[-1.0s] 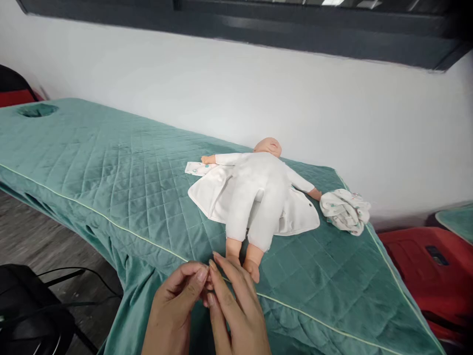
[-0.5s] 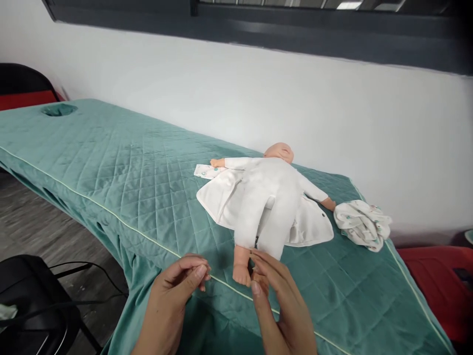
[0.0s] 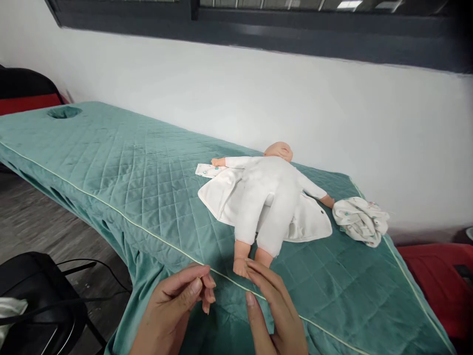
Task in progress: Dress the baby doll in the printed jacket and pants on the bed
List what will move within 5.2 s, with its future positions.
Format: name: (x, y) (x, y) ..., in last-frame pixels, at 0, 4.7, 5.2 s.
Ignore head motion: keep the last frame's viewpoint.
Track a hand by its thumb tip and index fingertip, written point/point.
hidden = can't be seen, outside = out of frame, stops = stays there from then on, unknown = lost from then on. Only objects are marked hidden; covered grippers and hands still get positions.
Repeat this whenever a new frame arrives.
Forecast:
left hand: (202, 276)/(209, 269) (91, 304)/(96, 297) unknown

